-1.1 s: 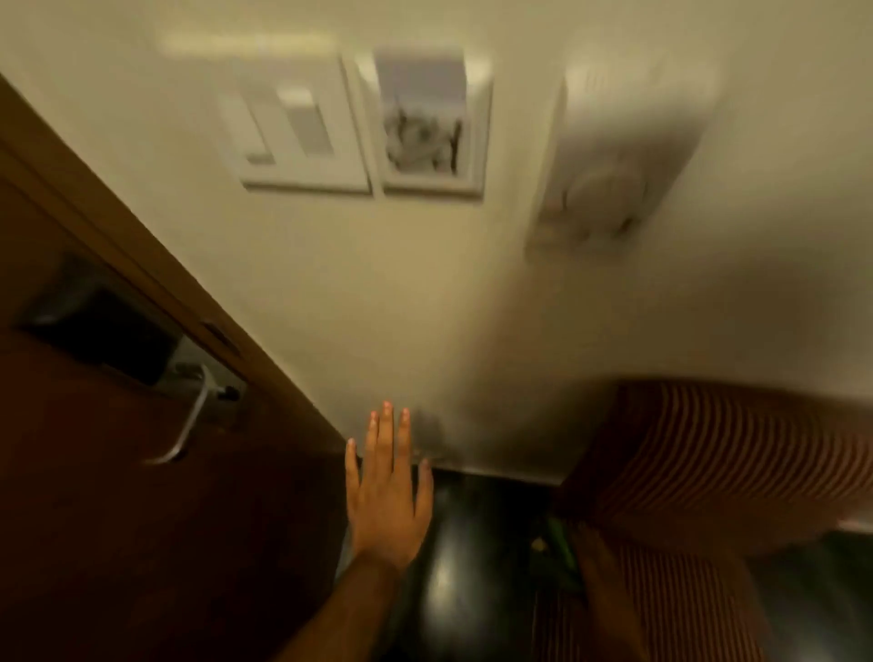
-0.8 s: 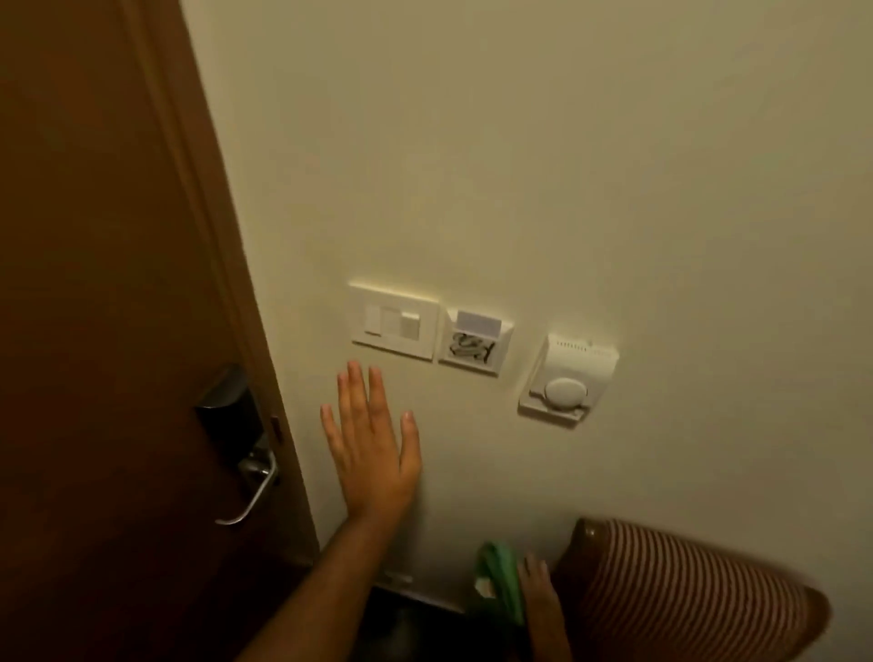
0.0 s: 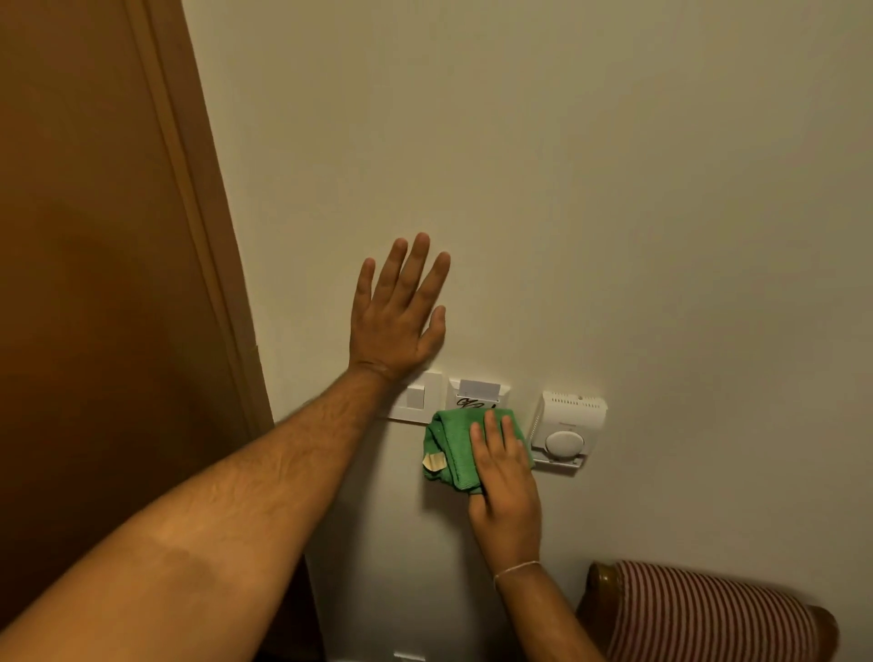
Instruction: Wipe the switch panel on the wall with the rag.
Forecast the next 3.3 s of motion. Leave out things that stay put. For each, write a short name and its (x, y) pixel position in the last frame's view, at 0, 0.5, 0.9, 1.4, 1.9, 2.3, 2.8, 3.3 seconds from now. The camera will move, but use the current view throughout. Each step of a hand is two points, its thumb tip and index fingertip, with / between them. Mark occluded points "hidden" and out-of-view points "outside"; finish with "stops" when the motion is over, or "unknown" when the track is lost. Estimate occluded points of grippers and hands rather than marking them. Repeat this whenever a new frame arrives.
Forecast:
green rag: (472, 448) (441, 448) (444, 440) (463, 438) (440, 439) (431, 431) (427, 428) (436, 423)
left hand: (434, 302)/(434, 245) (432, 303)/(430, 248) (432, 302)/(430, 248) (424, 298)/(419, 249) stops
right hand: (486, 478)/(480, 423) (452, 483)/(438, 426) (446, 478)/(445, 417) (466, 474)/(465, 416) (445, 458)/(434, 416) (436, 462)/(426, 407) (430, 451)/(418, 405) (434, 445)/(427, 401)

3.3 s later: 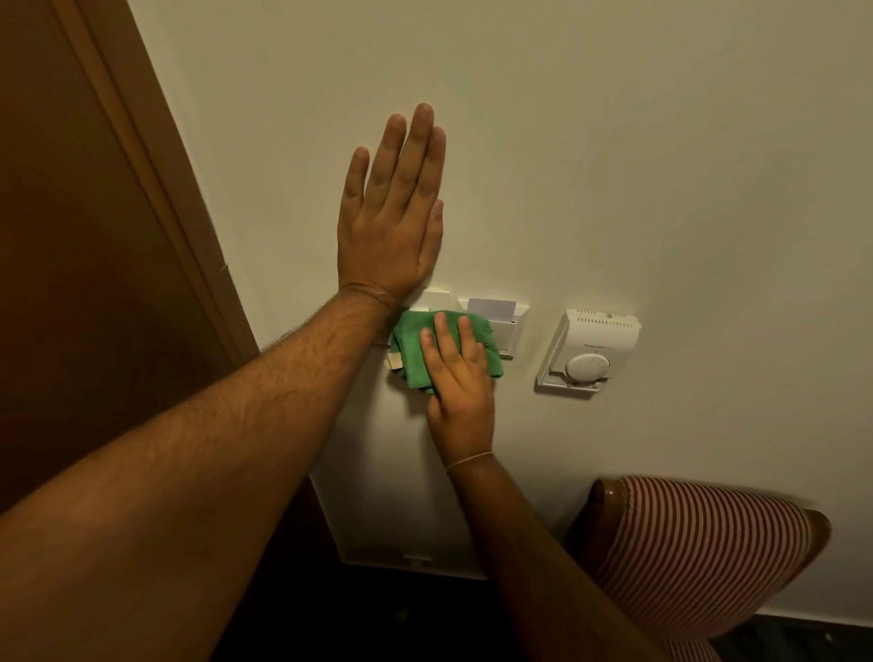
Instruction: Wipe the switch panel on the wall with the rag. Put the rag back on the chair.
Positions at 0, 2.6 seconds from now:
green rag: (445, 349) outside
left hand: (426, 198)/(418, 124) (436, 505)/(435, 461)
right hand: (442, 373)/(433, 324) (564, 623)/(564, 590)

